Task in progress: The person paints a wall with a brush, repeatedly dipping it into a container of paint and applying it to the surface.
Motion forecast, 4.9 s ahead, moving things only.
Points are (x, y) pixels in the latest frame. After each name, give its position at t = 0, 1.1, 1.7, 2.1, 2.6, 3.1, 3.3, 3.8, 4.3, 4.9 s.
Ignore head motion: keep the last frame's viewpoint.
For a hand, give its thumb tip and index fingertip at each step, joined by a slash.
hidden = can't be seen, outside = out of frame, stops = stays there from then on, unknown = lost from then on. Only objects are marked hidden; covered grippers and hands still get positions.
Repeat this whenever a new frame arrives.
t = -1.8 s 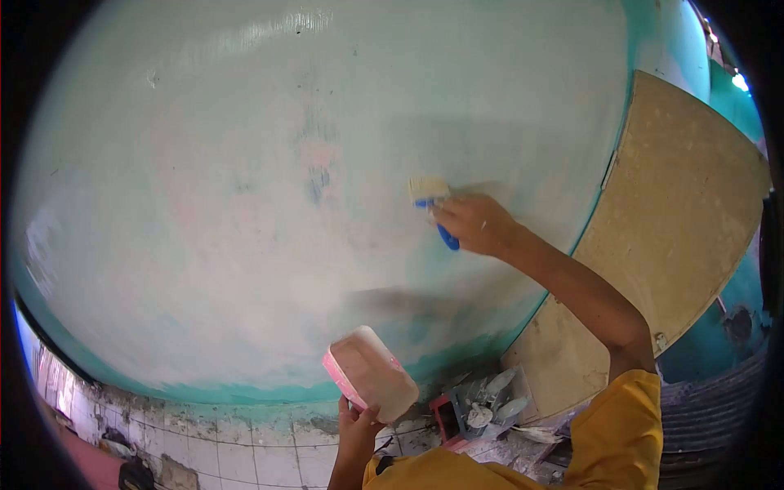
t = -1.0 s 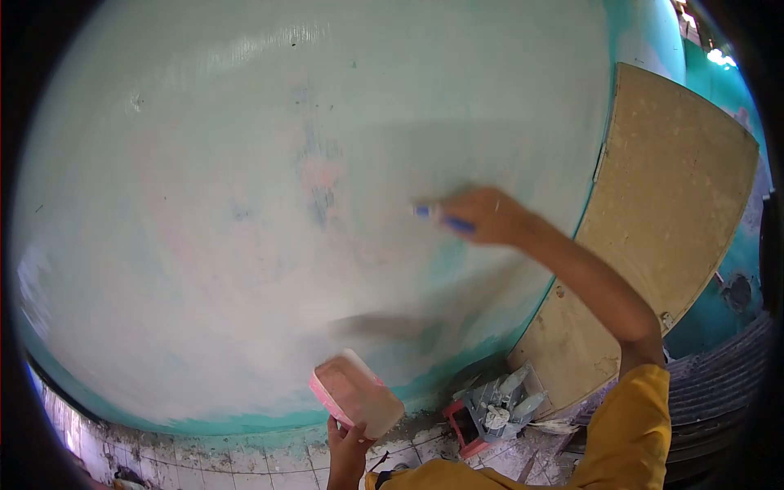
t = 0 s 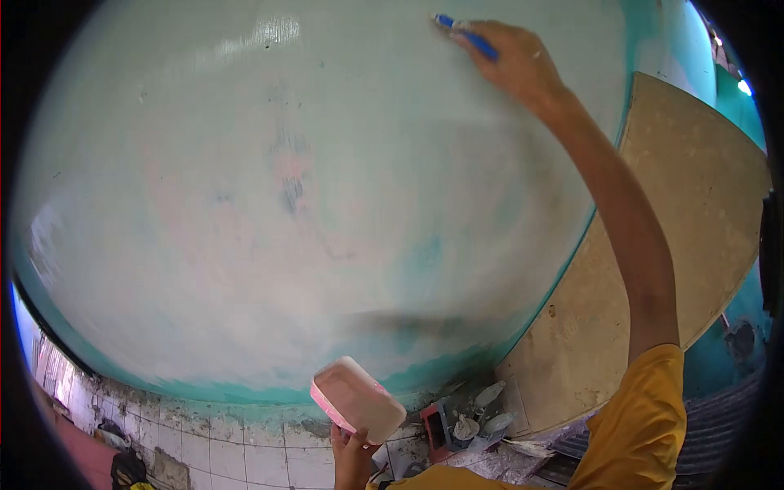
paintbrush with blue handle: (461, 33) (396, 197) (378, 227) (351, 48) (339, 144) (340, 293) (336, 235) (326, 291) (279, 127) (251, 150)
pink plastic paint container: (358, 401) (348, 407) (345, 408) (344, 407) (325, 388) (277, 373) (271, 371) (268, 374) (263, 375) (248, 373)
left hand: (364, 432)/(350, 411) (359, 436)/(341, 417) (358, 436)/(341, 419) (356, 436)/(339, 419) (331, 418)/(317, 402) (272, 399)/(268, 383) (265, 397)/(262, 381) (262, 398)/(262, 384) (256, 398)/(255, 383) (242, 398)/(244, 385)
right hand: (463, 53)/(467, 40) (403, 204)/(404, 193) (389, 228)/(387, 221) (359, 76)/(362, 63) (348, 160)/(348, 148) (357, 298)/(345, 286) (351, 245)/(341, 230) (339, 301)/(327, 289) (291, 154)/(283, 135) (256, 173)/(258, 155)

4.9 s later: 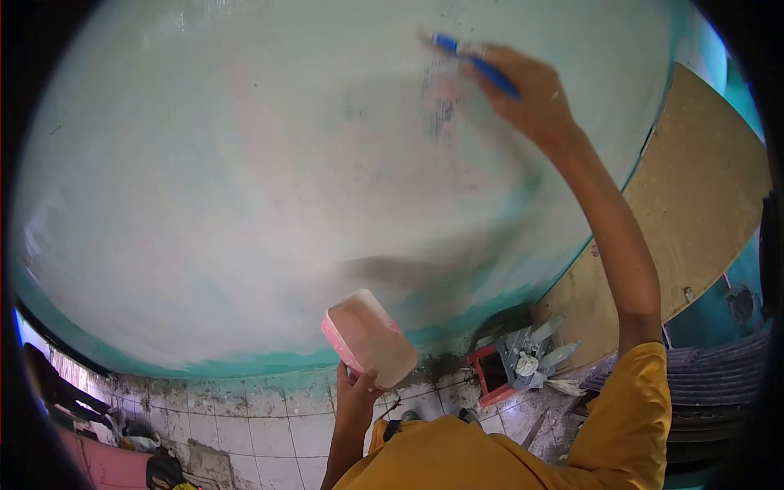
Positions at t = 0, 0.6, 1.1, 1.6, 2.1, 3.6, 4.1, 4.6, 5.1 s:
paintbrush with blue handle: (467, 55) (432, 251) (482, 317) (542, 319) (581, 319) (581, 279) (605, 228) (628, 110) (610, 135)
pink plastic paint container: (369, 338) (364, 329) (410, 302) (476, 295) (504, 287) (496, 263) (505, 250) (499, 250) (486, 256)
left hand: (373, 371)/(358, 354) (370, 362)/(355, 344) (425, 344)/(397, 317) (492, 342)/(457, 309) (519, 331)/(488, 300) (501, 295)/(477, 272) (514, 282)/(485, 259) (508, 286)/(477, 262) (492, 290)/(465, 267)
right hand: (473, 82)/(474, 63) (438, 257)/(438, 246) (487, 306)/(487, 307) (547, 307)/(545, 315) (596, 306)/(592, 315) (590, 280)/(585, 276) (614, 228)/(610, 225) (636, 111)/(631, 109) (617, 130)/(611, 131)

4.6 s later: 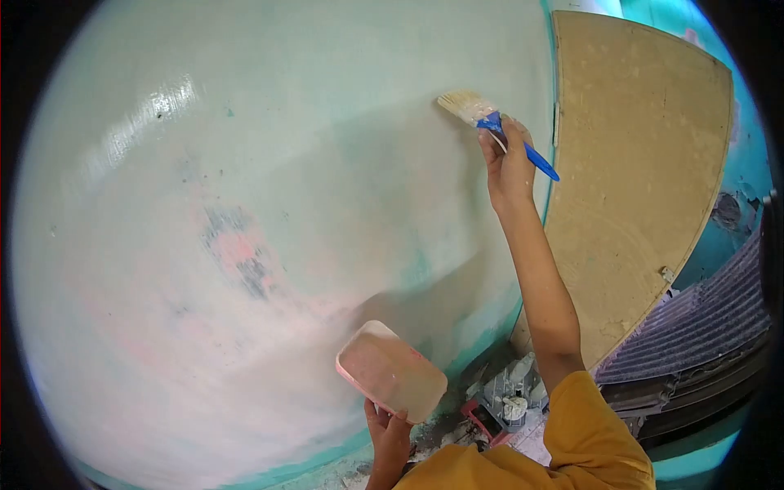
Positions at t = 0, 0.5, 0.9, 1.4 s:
paintbrush with blue handle: (497, 129) (489, 171) (478, 141) (460, 56)
pink plastic paint container: (391, 371) (380, 381) (379, 383) (365, 389)
left hand: (406, 411)/(375, 387) (391, 419)/(365, 395) (389, 421)/(364, 397) (373, 425)/(350, 401)
right hand: (508, 124)/(502, 123) (495, 160)/(488, 165) (483, 134)/(475, 137) (468, 53)/(457, 61)

